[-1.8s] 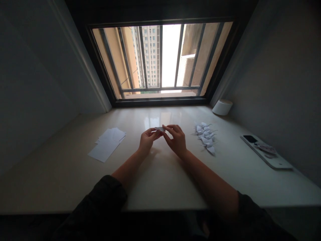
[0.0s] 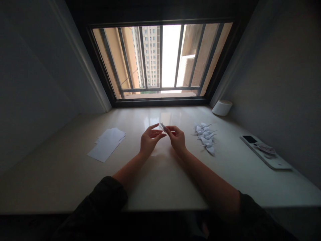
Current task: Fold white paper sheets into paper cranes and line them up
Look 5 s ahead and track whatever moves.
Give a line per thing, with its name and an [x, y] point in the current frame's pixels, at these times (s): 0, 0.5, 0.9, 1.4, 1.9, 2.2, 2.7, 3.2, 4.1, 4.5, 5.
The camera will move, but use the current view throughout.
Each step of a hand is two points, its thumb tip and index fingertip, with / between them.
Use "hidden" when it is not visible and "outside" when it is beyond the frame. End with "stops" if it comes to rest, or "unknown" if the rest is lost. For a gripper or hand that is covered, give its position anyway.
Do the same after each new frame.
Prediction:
left hand: [165, 135]/[159, 126] [161, 133]/[161, 129] [162, 133]/[162, 130] [161, 132]/[161, 130] [160, 131]/[156, 126] [159, 131]/[157, 130] [164, 136]/[162, 130] [162, 134]/[162, 134] [165, 136]/[165, 137] stops

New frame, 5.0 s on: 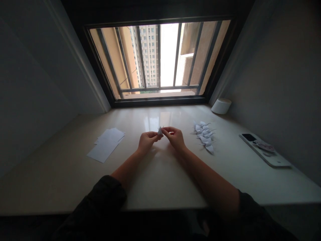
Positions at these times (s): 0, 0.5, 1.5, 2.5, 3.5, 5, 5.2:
white paper crane: [160, 132] [159, 131] [157, 129] stops
right hand: [162, 130]/[161, 129] [163, 130]/[162, 129] [161, 131]/[160, 131] [161, 131]/[161, 132] [167, 127]/[167, 120] [166, 128]/[164, 127] [166, 128]/[164, 127]

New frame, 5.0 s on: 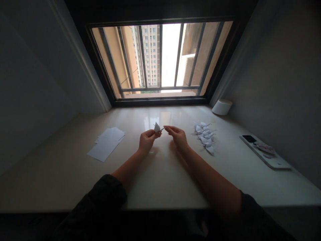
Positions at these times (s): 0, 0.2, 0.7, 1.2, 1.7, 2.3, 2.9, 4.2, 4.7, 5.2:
right hand: [167, 128]/[165, 126] [167, 128]/[165, 127] [166, 128]/[165, 128] [166, 128]/[166, 128] [166, 129]/[165, 129] [167, 127]/[166, 127] [166, 127]/[165, 129] [159, 137]/[159, 137] stops

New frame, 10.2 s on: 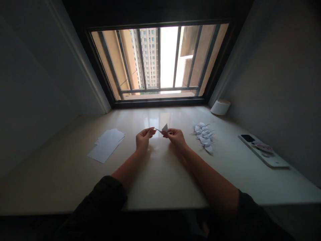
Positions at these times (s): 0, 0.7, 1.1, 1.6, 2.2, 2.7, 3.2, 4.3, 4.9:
white paper crane: [165, 129] [161, 132] stops
left hand: [153, 129]/[153, 128] [156, 130]/[157, 130] [155, 130]/[156, 128] [158, 133]/[158, 135] [163, 137]/[161, 133] [160, 133]/[160, 135] [159, 132]/[159, 139] [157, 132]/[159, 137] [156, 130]/[156, 137]

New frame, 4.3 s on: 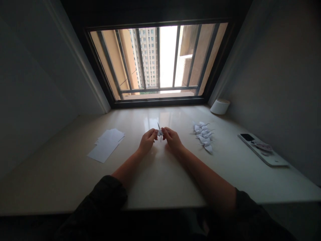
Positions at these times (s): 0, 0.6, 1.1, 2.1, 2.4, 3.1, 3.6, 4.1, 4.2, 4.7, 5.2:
left hand: [157, 131]/[158, 137] [156, 130]/[156, 136] [156, 129]/[155, 136] [157, 130]/[158, 136] [154, 129]/[159, 131] [155, 128]/[156, 127] [160, 133]/[160, 132] [162, 133]/[161, 133] [162, 133]/[161, 133] [158, 131]/[157, 130] [155, 131]/[155, 130]
right hand: [163, 129]/[163, 137] [165, 127]/[163, 135] [166, 126]/[163, 134] [167, 126]/[166, 132] [166, 126]/[165, 133] [162, 132]/[161, 124] [166, 131]/[162, 125] [168, 131]/[165, 132] [168, 131]/[166, 134] [163, 133]/[163, 138] [159, 132]/[157, 136]

